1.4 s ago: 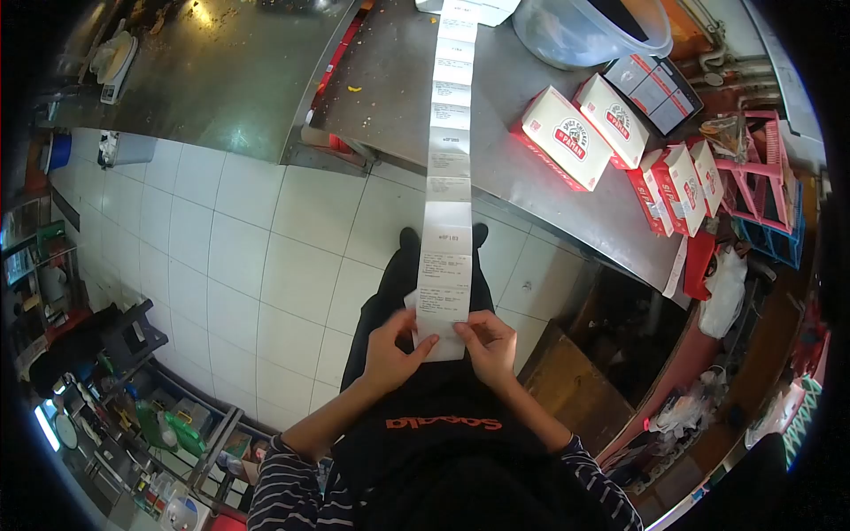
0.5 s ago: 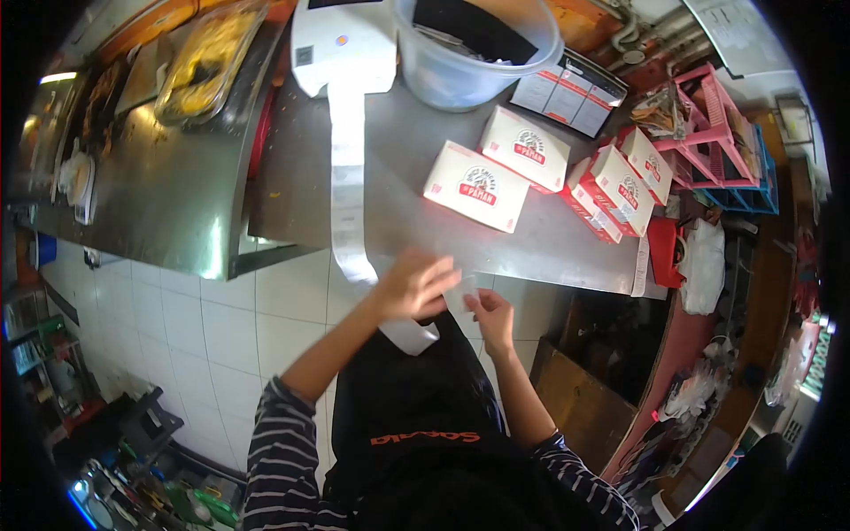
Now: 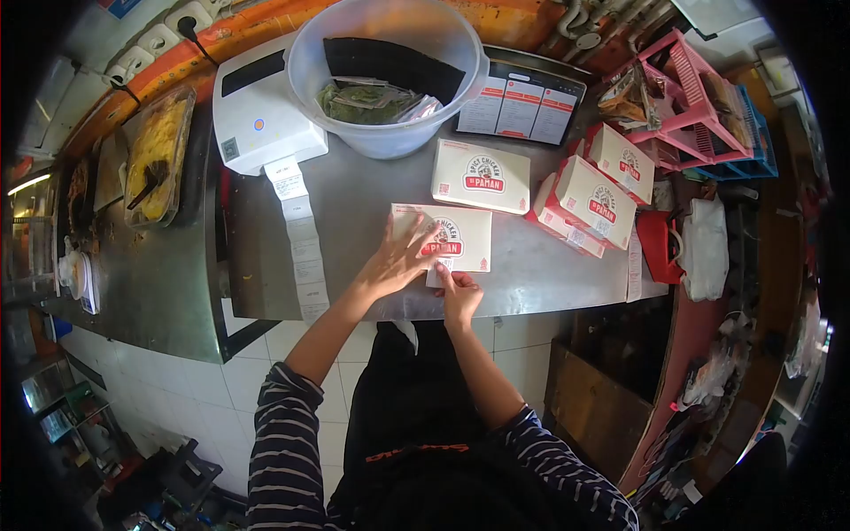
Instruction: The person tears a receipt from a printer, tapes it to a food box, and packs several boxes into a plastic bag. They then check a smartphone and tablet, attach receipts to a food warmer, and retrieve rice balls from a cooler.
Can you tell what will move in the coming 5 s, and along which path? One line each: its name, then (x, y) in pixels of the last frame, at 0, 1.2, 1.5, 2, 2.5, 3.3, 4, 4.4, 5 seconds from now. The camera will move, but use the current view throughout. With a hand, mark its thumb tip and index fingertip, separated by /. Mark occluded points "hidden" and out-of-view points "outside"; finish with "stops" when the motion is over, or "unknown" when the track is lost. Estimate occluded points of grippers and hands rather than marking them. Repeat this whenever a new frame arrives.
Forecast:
long white label strip: (308, 272) (331, 309) (335, 313) (324, 294) (289, 241) stops
small white label: hidden (362, 432) (369, 442) (393, 402) (473, 249) hidden hidden hidden hidden
red and white food box: (444, 239) (428, 244) (428, 244) (428, 244) (428, 244) (428, 244) (463, 261) (604, 291) (604, 291)
red and white food box: (481, 177) (481, 177) (481, 177) (481, 177) (488, 180) (489, 188) (438, 211) (440, 201) (546, 252)
left hand: (423, 269)/(448, 246) (348, 436)/(339, 431) (366, 442)/(361, 441) (384, 415)/(381, 413) (467, 205)/(485, 168) (464, 211)/(491, 159) (423, 262)/(418, 186) (441, 223)/(423, 203) (561, 259)/(536, 221)
right hand: (439, 266)/(444, 275) (377, 432)/(376, 429) (382, 442)/(379, 438) (402, 402)/(397, 396) (481, 252)/(488, 235) (496, 220)/(512, 225) (436, 284)/(476, 236) (557, 285)/(563, 267) (633, 279)/(639, 276)

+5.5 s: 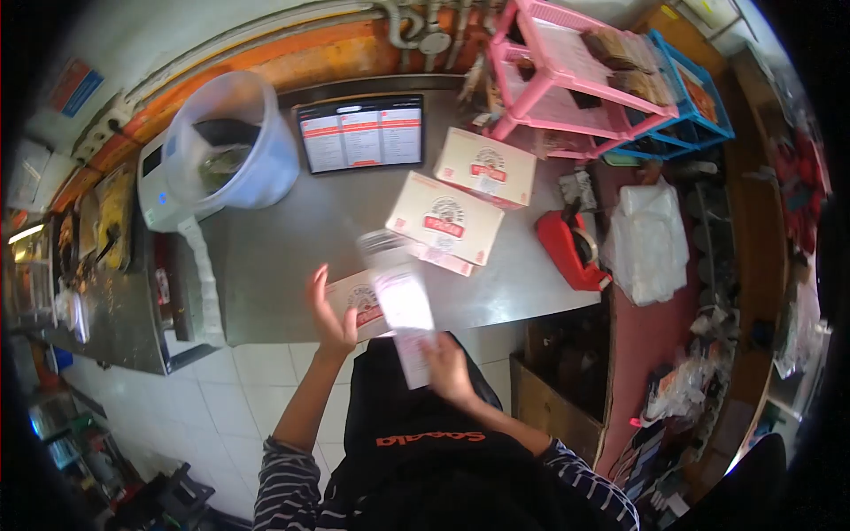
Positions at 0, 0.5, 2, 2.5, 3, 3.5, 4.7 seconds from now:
red and white food box: (359, 304) (383, 297) (396, 299) (393, 298) (391, 297) (389, 296) (357, 304)
printed paper receipt: (402, 305) (412, 330) (416, 307) (414, 307) (416, 308) (416, 306) (396, 311)
left hand: (372, 307)/(341, 267) (406, 336)/(403, 302) (419, 315)/(406, 293) (417, 315)/(406, 293) (422, 315)/(405, 293) (421, 315)/(405, 293) (399, 319)/(354, 279)
right hand: (422, 344)/(422, 349) (599, 259)/(604, 253) (594, 263)/(594, 262) (620, 326)/(625, 323) (607, 270)/(606, 265) (620, 294)/(617, 300) (370, 298)/(376, 275)

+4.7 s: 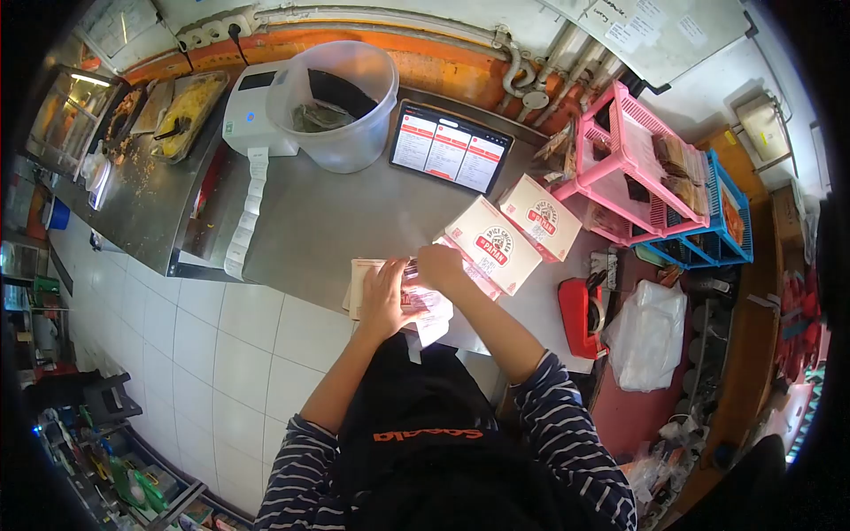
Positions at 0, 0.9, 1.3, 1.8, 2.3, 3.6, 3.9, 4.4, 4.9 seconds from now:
clear plastic bag: hidden hidden hidden (654, 334) (659, 336) (682, 423) (623, 417) (556, 395) (577, 409)
left hand: (427, 312)/(405, 260) (425, 315)/(394, 252) (418, 323)/(410, 262) (503, 358)/(499, 338) (637, 349)/(639, 347) (657, 400)/(655, 383) (526, 465)/(547, 453) (507, 405)/(507, 411) (563, 435)/(543, 451)
right hand: (409, 283)/(420, 268) (398, 288)/(427, 274) (443, 295)/(464, 270) (629, 349)/(635, 348) (668, 340)/(666, 344) (725, 421)/(713, 429) (695, 392)/(678, 406) (617, 390)/(618, 396) (590, 424)/(584, 423)

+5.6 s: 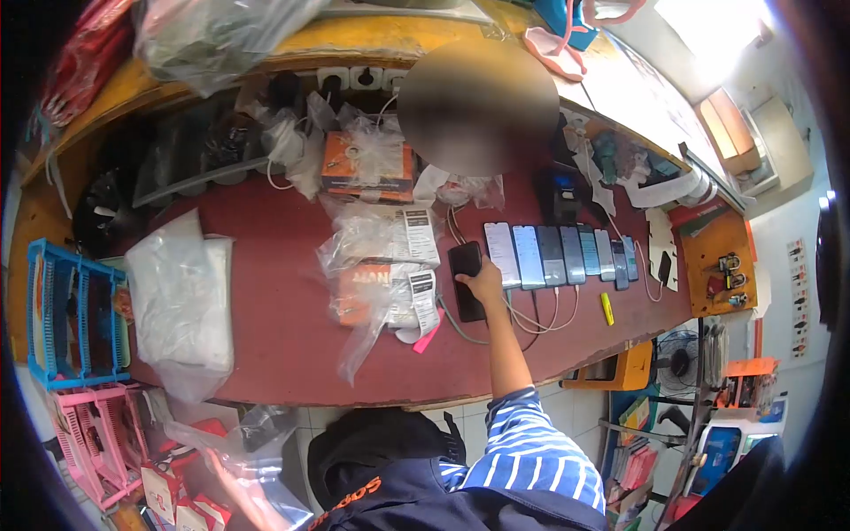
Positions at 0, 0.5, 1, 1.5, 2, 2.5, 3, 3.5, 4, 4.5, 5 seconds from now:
clear plastic bag: (239, 458) (250, 408) (265, 406) (272, 412) (267, 417) (284, 443) (263, 530) outside outside (148, 368) (195, 283)
left hand: (206, 455)/(207, 447) (227, 423)/(229, 411) (240, 418)/(243, 405) (244, 422)/(245, 410) (239, 426)/(242, 413) (321, 464)/(310, 464) outside outside outside (124, 424)/(112, 423) (169, 330)/(164, 306)
right hand: (457, 277)/(480, 264) (475, 257)/(472, 265) (475, 262)/(471, 260) (469, 272)/(471, 260) (457, 276)/(476, 246) (302, 475)/(313, 466) (256, 521)/(255, 523) outside outside (217, 268)/(216, 263) (327, 94)/(331, 86)

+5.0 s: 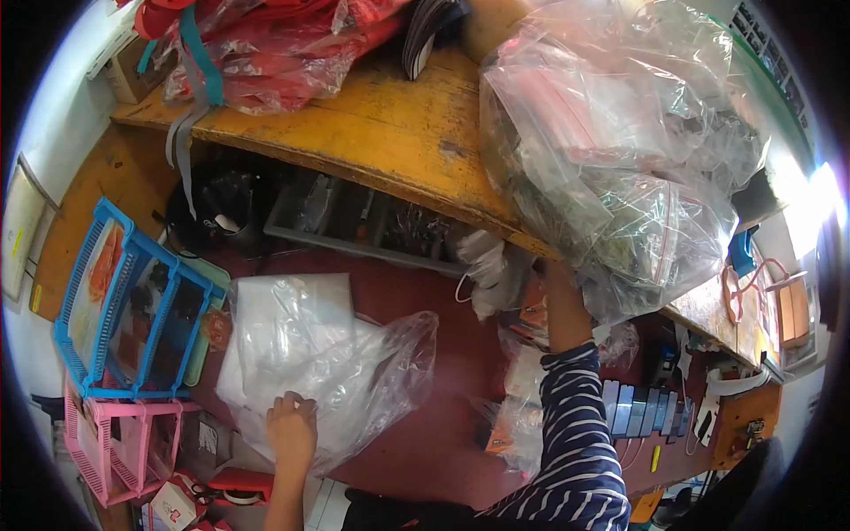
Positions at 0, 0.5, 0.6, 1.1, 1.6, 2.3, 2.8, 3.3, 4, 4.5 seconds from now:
clear plastic bag: (359, 385) (363, 396) (364, 398) (359, 421) (341, 429) (319, 418) (326, 415) (322, 416) (324, 426) (312, 434)
left hand: (309, 421)/(308, 395) (330, 446)/(324, 443) (335, 445)/(327, 444) (371, 429)/(360, 433) (268, 430)/(273, 424) (223, 446)/(219, 438) (264, 440)/(254, 434) (236, 435)/(241, 435) (241, 436)/(246, 432) (225, 453)/(231, 439)
right hand: (528, 219)/(532, 211) (492, 220)/(495, 212) (497, 218)/(501, 209) (560, 207)/(564, 202) (368, 433)/(377, 413) (489, 221)/(497, 212) (519, 197)/(539, 186) (494, 231)/(501, 223) (509, 298)/(505, 294) (298, 429)/(288, 414)

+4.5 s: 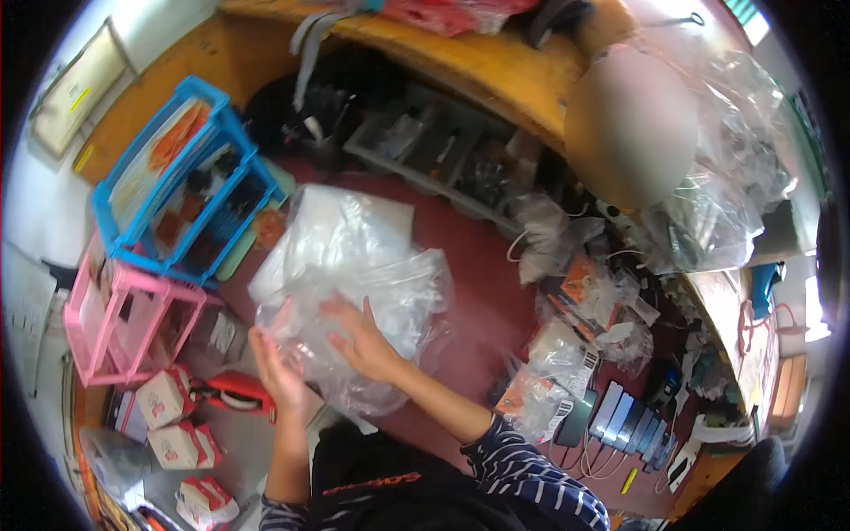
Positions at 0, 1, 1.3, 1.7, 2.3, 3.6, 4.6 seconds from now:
red and white food box: hidden hidden hidden hidden hidden outside (184, 522)
clear plastic bag: (359, 332) (359, 315) (357, 317) (350, 325) (294, 346) outside outside
left hand: (259, 333)/(269, 321) (251, 328)/(259, 317) (253, 333)/(260, 324) (261, 336)/(268, 328) (213, 393)/(219, 380) unknown
right hand: (345, 325)/(341, 307) (550, 208)/(558, 189) (568, 185)/(577, 177) (588, 191)/(594, 189) (567, 164)/(580, 158) outside/(155, 509) (211, 524)/(177, 504)

